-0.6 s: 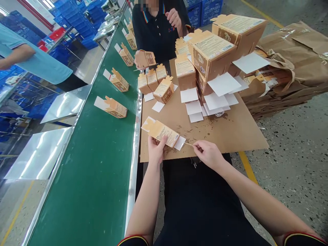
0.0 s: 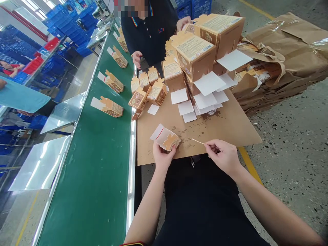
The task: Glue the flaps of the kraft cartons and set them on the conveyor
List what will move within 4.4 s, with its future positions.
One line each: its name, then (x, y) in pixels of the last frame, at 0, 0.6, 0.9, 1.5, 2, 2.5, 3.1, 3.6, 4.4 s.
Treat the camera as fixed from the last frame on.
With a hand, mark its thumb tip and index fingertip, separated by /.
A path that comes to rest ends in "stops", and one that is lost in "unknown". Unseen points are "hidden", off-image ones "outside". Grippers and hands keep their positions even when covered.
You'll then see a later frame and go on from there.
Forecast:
thin glue swab: (198, 141) (200, 141) (213, 138) (226, 132) (216, 110) (217, 110) (206, 139) (175, 160) (193, 154)
printed kraft carton: (167, 139) (94, 157) (104, 90) stops
printed kraft carton: (138, 99) (138, 99) (138, 99) (145, 106) (144, 116) (151, 130) (153, 139) (149, 142) (158, 151)
left hand: (177, 145)/(164, 138) (113, 150)/(100, 155) (107, 159)/(83, 165) (142, 110)/(135, 106) (148, 124)/(138, 117) (142, 129)/(144, 132) (152, 146)/(146, 136) (158, 150)/(146, 140) (168, 158)/(154, 149)
right hand: (205, 145)/(204, 150) (206, 143)/(206, 147) (218, 141)/(218, 144) (234, 134)/(232, 138) (220, 113)/(220, 117) (221, 112)/(221, 116) (212, 144)/(212, 146) (182, 160)/(182, 168) (200, 157)/(198, 161)

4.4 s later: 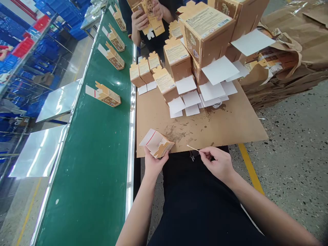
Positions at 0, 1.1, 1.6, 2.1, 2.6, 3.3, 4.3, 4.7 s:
thin glue swab: (194, 148) (227, 119) (221, 103) (191, 138) (182, 136) (197, 133) (227, 128) (229, 111)
printed kraft carton: (158, 144) (87, 86) stops
printed kraft carton: (165, 82) (165, 82) (149, 98) (146, 128) (150, 129) (134, 136) (94, 134) (94, 134)
printed kraft carton: hidden hidden (167, 83) (167, 83) (167, 83) (167, 83) (166, 82) (161, 106)
left hand: (168, 151)/(154, 142) (139, 97)/(139, 97) (149, 100)/(149, 97) (159, 135)/(149, 127) (165, 135)/(151, 129) (150, 137)/(129, 138) (169, 82)/(167, 86) (160, 110)/(160, 107)
right hand: (201, 151)/(199, 156) (233, 123)/(232, 127) (220, 105)/(224, 110) (199, 141)/(198, 144) (189, 139)/(188, 143) (203, 136)/(202, 140) (234, 132)/(231, 136) (233, 114)/(234, 118)

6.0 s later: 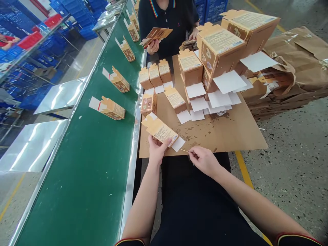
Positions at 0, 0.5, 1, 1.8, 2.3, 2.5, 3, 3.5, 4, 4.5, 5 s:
thin glue swab: (185, 151) (203, 145) (207, 144) (220, 139) (230, 137) (232, 122) (222, 112) (181, 147) (192, 140) (200, 144) (218, 144)
printed kraft carton: (160, 131) (174, 137) (157, 108) (123, 52) stops
printed kraft carton: (149, 104) (149, 104) (149, 104) (149, 104) (148, 120) (150, 123) (151, 133) (153, 130) (160, 134) (144, 139) (116, 88)
left hand: (170, 139)/(158, 134) (177, 148)/(162, 141) unknown
right hand: (191, 152)/(191, 157) (210, 148)/(208, 153) (213, 147)/(212, 152) (228, 143)/(226, 147) (238, 141)/(235, 145) (237, 126)/(235, 130) (223, 111)/(227, 117) (188, 150)/(186, 155) (198, 143)/(196, 147) (207, 147)/(207, 152) (223, 146)/(221, 150)

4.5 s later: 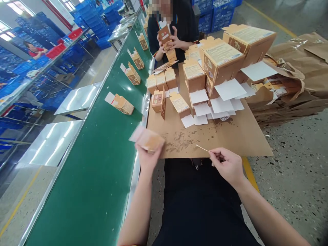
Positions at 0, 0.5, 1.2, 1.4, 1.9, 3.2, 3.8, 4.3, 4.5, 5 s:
thin glue swab: (203, 148) (221, 148) (241, 151) (238, 129) (222, 117) (196, 148) (201, 150) (213, 148) (222, 145) (228, 118)
printed kraft carton: (149, 140) (127, 95) stops
printed kraft carton: (158, 102) (158, 102) (150, 119) (156, 130) (158, 132) (170, 131) (160, 129) (117, 118) stops
printed kraft carton: hidden hidden hidden hidden (163, 106) (163, 106) (163, 106) (163, 106) (163, 106) (162, 124)
left hand: (159, 145)/(142, 142) (126, 149)/(106, 153) (149, 137)/(151, 135) (156, 155)/(162, 147) (157, 128)/(156, 128) (176, 146)/(162, 135) (164, 140)/(148, 132) (123, 139)/(104, 141) (143, 118)/(141, 118) (163, 128)/(161, 122)
right hand: (209, 151)/(209, 157) (225, 151)/(224, 155) (248, 156)/(243, 160) (242, 134)/(241, 139) (223, 118)/(223, 123) (202, 152)/(200, 155) (207, 155)/(205, 159) (218, 152)/(216, 158) (228, 149)/(226, 154) (228, 120)/(230, 125)

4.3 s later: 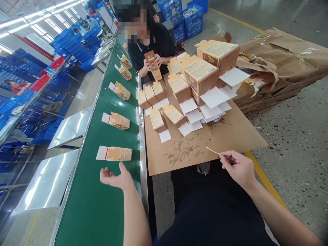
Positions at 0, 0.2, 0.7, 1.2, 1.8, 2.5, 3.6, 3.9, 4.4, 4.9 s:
thin glue swab: (213, 151) (221, 146) (220, 118) (209, 138) (188, 154) (207, 153) (225, 147) (230, 143) (221, 118) (224, 127)
printed kraft carton: (157, 120) (157, 120) (160, 138) (160, 145) (163, 146) hidden (111, 150) stops
printed kraft carton: (153, 64) (153, 64) (153, 64) (153, 64) (153, 64) (153, 64) (152, 135) (151, 146) (151, 145) (140, 161)
left hand: (125, 160)/(106, 167) (141, 136)/(138, 135) (162, 141)/(159, 134) (168, 149)/(158, 142) (173, 150)/(159, 144) unknown
right hand: (219, 154)/(219, 160) (227, 149)/(227, 154) (221, 120)/(224, 124) (214, 142)/(213, 145) (193, 156)/(193, 160) (212, 155)/(213, 161) (233, 152)/(231, 155) (237, 146)/(236, 149) (223, 121)/(225, 125) (225, 130)/(226, 133)

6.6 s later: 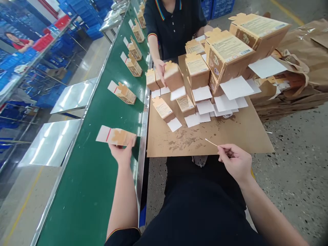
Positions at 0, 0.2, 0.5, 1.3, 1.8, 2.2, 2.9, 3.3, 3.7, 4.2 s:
thin glue swab: (212, 143) (210, 141) (218, 144) (231, 115) (185, 148) (191, 144) (204, 144) (212, 141) (228, 141) (232, 116)
printed kraft carton: (120, 137) (116, 138) (131, 93) stops
printed kraft carton: (163, 109) (163, 109) (163, 109) (163, 126) (167, 126) (168, 128) (174, 136) (113, 142) (119, 134) (119, 134)
printed kraft carton: hidden hidden hidden (169, 30) (169, 30) (169, 30) (169, 30) (169, 30) (169, 30) (166, 107)
left hand: (137, 138)/(119, 136) (130, 143)/(112, 142) (138, 136)/(130, 134) (167, 133)/(161, 125) (172, 135)/(162, 128) (174, 138)/(164, 129) (176, 144)/(168, 136) (125, 141)/(111, 141) (133, 141)/(123, 142) (159, 107)/(157, 110)
right hand: (217, 146)/(216, 150) (216, 145)/(216, 149) (224, 147)/(223, 151) (232, 116)/(232, 120) (192, 151)/(190, 155) (195, 147)/(193, 151) (211, 148)/(210, 153) (217, 145)/(216, 150) (234, 144)/(231, 148) (234, 119)/(232, 122)

